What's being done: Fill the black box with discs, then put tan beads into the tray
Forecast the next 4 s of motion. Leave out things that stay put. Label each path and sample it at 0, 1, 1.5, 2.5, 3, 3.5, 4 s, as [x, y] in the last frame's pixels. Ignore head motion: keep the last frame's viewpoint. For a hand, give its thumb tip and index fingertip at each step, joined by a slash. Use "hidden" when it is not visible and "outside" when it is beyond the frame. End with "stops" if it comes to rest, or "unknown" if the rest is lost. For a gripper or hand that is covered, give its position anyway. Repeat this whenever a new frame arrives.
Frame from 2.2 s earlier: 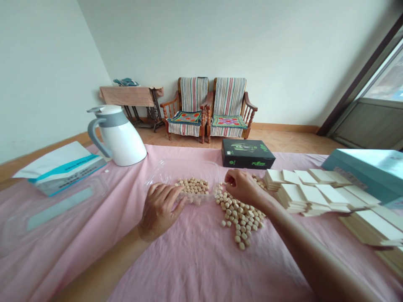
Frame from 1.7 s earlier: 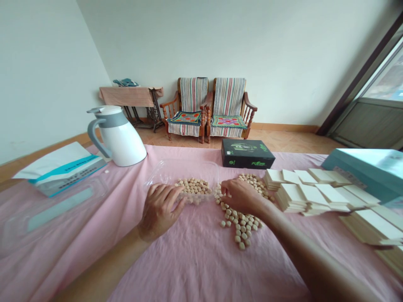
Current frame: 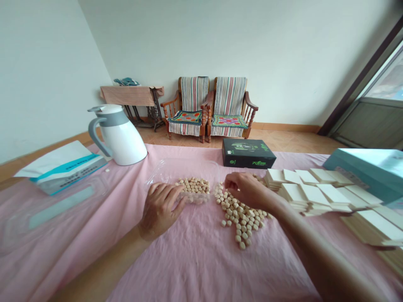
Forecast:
right hand: [232, 188]/[227, 190] [240, 206]/[233, 207] [237, 200]/[232, 201] [226, 174]/[222, 171] [226, 185]/[219, 185] [225, 170]/[222, 168] [225, 188]/[220, 187]

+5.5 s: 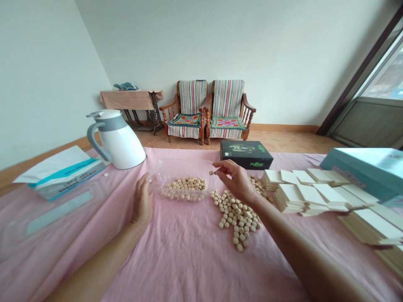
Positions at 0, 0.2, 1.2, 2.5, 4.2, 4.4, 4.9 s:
tan bead: hidden hidden hidden hidden [215, 192] [223, 177] hidden
right hand: [220, 171]/[214, 167] [224, 175]/[218, 174] [222, 182]/[219, 182] [224, 175]/[220, 173] [218, 194]/[215, 195] [225, 182]/[221, 180] [215, 196]/[217, 195]

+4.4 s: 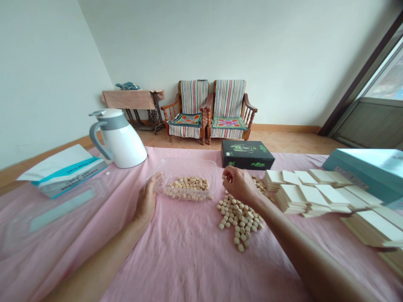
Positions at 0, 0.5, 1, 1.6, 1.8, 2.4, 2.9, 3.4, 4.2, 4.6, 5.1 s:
right hand: [226, 181]/[222, 180] [216, 195]/[218, 194] [226, 181]/[227, 183] [236, 194]/[229, 194] [235, 191]/[229, 191] [239, 182]/[234, 184] [240, 184]/[236, 186] [225, 173]/[219, 169] [230, 179]/[226, 176] [232, 183]/[228, 184] [231, 181]/[228, 180]

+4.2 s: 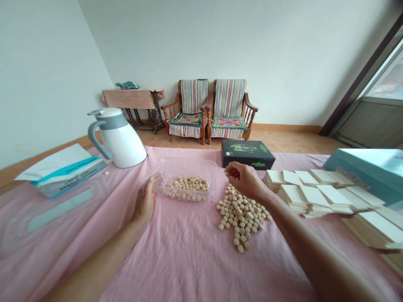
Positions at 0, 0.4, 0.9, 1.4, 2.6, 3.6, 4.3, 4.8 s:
left hand: [151, 178]/[160, 174] [151, 178]/[160, 174] [151, 178]/[160, 174] [151, 178]/[160, 174] [208, 240]/[209, 243] [210, 228]/[211, 233] [211, 227]/[212, 229] [210, 226]/[213, 230]
right hand: [230, 179]/[226, 176] [232, 183]/[228, 184] [231, 181]/[228, 180] [225, 172]/[220, 169] [241, 198]/[234, 202] [222, 173]/[216, 169] [235, 203]/[231, 202] [233, 180]/[230, 177]

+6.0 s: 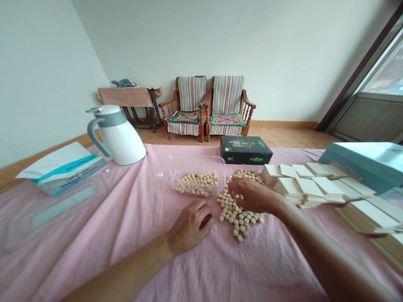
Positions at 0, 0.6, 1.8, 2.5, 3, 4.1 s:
left hand: [210, 218]/[213, 221] [209, 218]/[213, 222] [210, 219]/[212, 221] [210, 219]/[212, 222] [210, 219]/[213, 222] [218, 229]/[229, 225]
right hand: [241, 196]/[234, 198] [243, 192]/[237, 191] [237, 194]/[236, 197] [236, 188]/[233, 187] [243, 200]/[238, 201] [235, 175]/[232, 175]

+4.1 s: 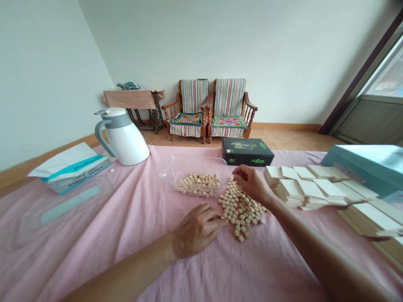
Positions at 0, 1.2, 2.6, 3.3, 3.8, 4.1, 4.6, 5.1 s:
left hand: [220, 229]/[231, 225] [219, 213]/[226, 216] [221, 211]/[226, 216] [205, 181]/[211, 174] [221, 201]/[228, 200] [222, 207]/[226, 209] [219, 200]/[223, 200] [224, 215]/[227, 216]
right hand: [236, 176]/[234, 176] [249, 192]/[244, 187] [248, 193]/[242, 190] stops

